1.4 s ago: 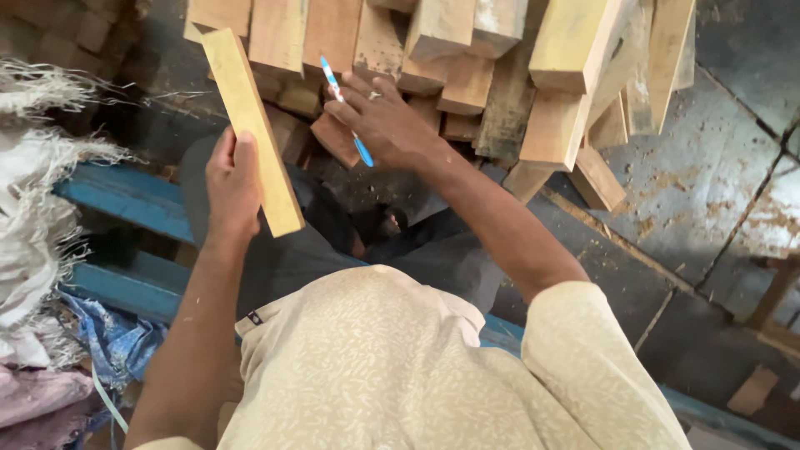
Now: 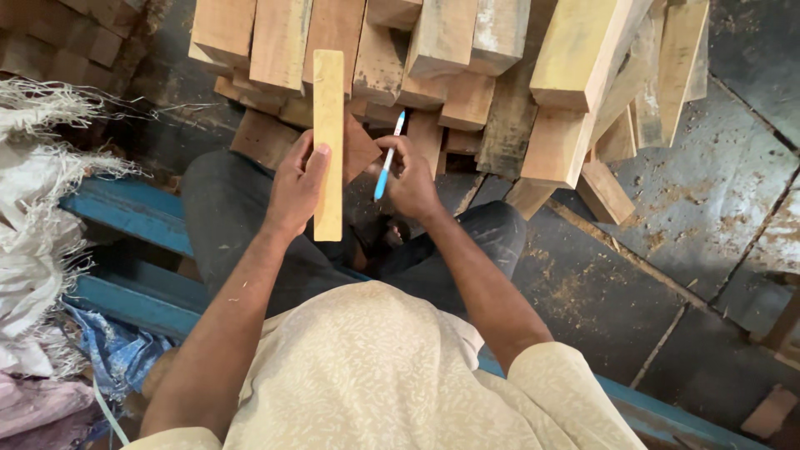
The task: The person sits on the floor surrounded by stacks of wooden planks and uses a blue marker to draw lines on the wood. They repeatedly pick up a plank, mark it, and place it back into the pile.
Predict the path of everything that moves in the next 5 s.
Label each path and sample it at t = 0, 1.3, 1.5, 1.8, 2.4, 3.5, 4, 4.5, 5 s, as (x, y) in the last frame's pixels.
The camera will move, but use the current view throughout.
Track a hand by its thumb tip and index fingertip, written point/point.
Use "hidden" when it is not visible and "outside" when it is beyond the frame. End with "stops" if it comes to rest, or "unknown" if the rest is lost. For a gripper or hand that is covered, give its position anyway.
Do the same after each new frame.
flat yellow wooden strip: (328, 145) (336, 132) (336, 133) (334, 137) (198, 124) (236, 134) (319, 132) (336, 134) (341, 136)
blue and white marker pen: (389, 156) (392, 123) (391, 124) (375, 228) (299, 171) (382, 160) (386, 168) (422, 161) (404, 129)
left hand: (325, 148)/(334, 138) (334, 139)/(339, 132) (334, 139)/(337, 131) (332, 140)/(334, 130) (192, 133)/(211, 122) (228, 147)/(242, 129) (314, 135)/(327, 125) (334, 136)/(341, 127) (339, 137)/(343, 125)
right hand: (368, 169)/(378, 145) (373, 120)/(371, 108) (371, 120)/(369, 108) (357, 234)/(356, 235) (316, 207)/(314, 193) (331, 185)/(370, 147) (341, 179)/(386, 151) (410, 157)/(407, 144) (387, 122)/(385, 110)

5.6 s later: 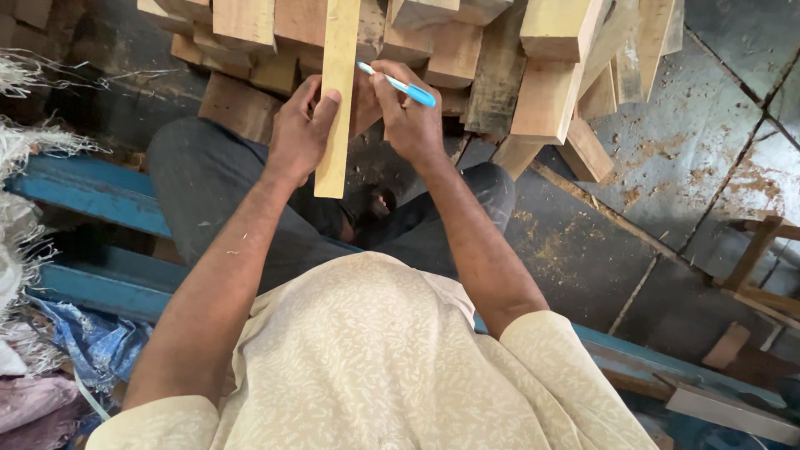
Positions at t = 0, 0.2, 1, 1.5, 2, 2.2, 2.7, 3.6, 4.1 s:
flat yellow wooden strip: (338, 90) (338, 90) (336, 95) (225, 101) (303, 104) (317, 104) (324, 102) (325, 93) (324, 100)
blue and white marker pen: (398, 84) (396, 86) (391, 106) (352, 63) (383, 112) (381, 121) (412, 94) (386, 95) (381, 74)
long reddish-brown wooden block: (360, 106) (360, 106) (360, 106) (335, 103) (342, 103) (345, 107) stops
left hand: (334, 94)/(336, 85) (337, 95)/(336, 86) (336, 93)/(333, 81) (218, 100)/(238, 97) (296, 109)/(309, 97) (313, 102)/(324, 96) (323, 103)/(329, 91) (324, 99)/(325, 84) (323, 101)/(323, 88)
right hand: (378, 78)/(375, 66) (377, 78)/(375, 65) (369, 108)/(365, 101) (359, 115)/(334, 49) (334, 148)/(382, 92) (345, 142)/(379, 100) (402, 88)/(394, 70) (365, 88)/(361, 78) (362, 77)/(358, 91)

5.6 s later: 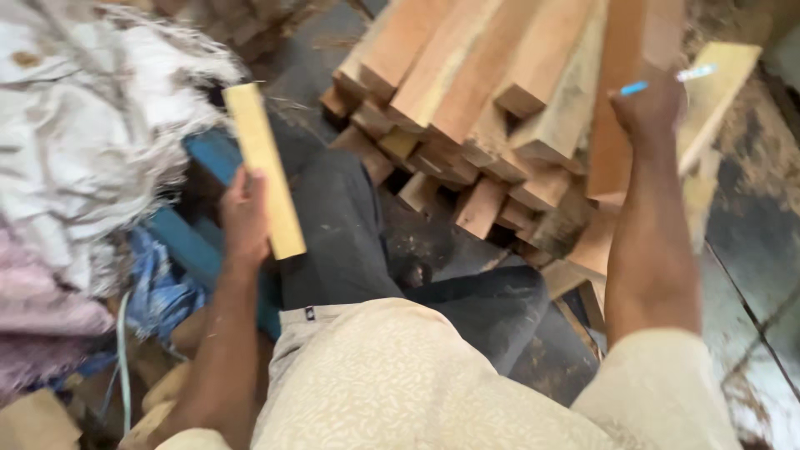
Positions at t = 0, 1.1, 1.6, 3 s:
flat yellow wooden strip: (265, 171) (435, 343) (433, 348) (526, 309)
blue and white marker pen: (666, 80) (449, 345) (446, 350) (533, 317)
long reddish-brown wooden block: (635, 87) outside stops
left hand: (259, 171)/(267, 162) (285, 409)/(293, 399) (321, 415)/(339, 392) outside/(214, 390)
right hand: (610, 117)/(652, 106) (423, 366)/(422, 336) (421, 371)/(421, 338) (505, 327)/(488, 295)

